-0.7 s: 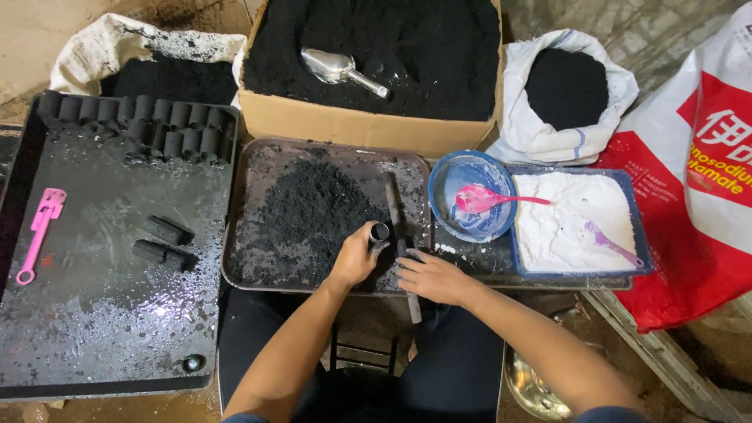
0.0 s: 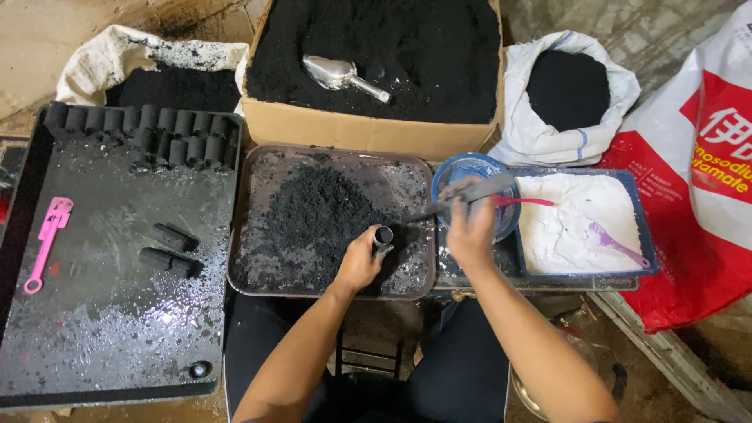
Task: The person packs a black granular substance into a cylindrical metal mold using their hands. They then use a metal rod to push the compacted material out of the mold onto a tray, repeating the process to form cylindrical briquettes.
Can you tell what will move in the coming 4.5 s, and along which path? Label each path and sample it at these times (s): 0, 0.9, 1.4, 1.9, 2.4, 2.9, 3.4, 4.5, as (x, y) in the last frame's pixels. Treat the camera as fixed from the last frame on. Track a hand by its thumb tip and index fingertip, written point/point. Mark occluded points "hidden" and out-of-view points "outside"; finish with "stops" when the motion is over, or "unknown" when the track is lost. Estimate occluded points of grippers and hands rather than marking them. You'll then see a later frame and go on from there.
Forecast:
long gray metal rod: (458, 199) (433, 193) (420, 192) (415, 193) (408, 195) (423, 206) (420, 211) (428, 214)
right hand: (453, 194)/(453, 187) (468, 171)/(433, 182) (444, 168)/(418, 183) (434, 171)/(409, 186) (418, 183)/(403, 200) (447, 193)/(423, 209) (441, 198)/(421, 210) (444, 211)/(420, 215)

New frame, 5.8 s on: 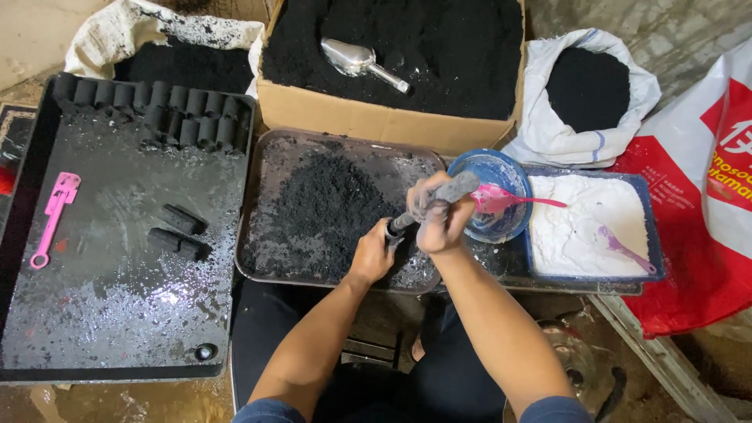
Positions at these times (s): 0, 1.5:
long gray metal rod: (430, 204) (452, 206)
right hand: (442, 202)/(417, 206) (478, 200)/(443, 206)

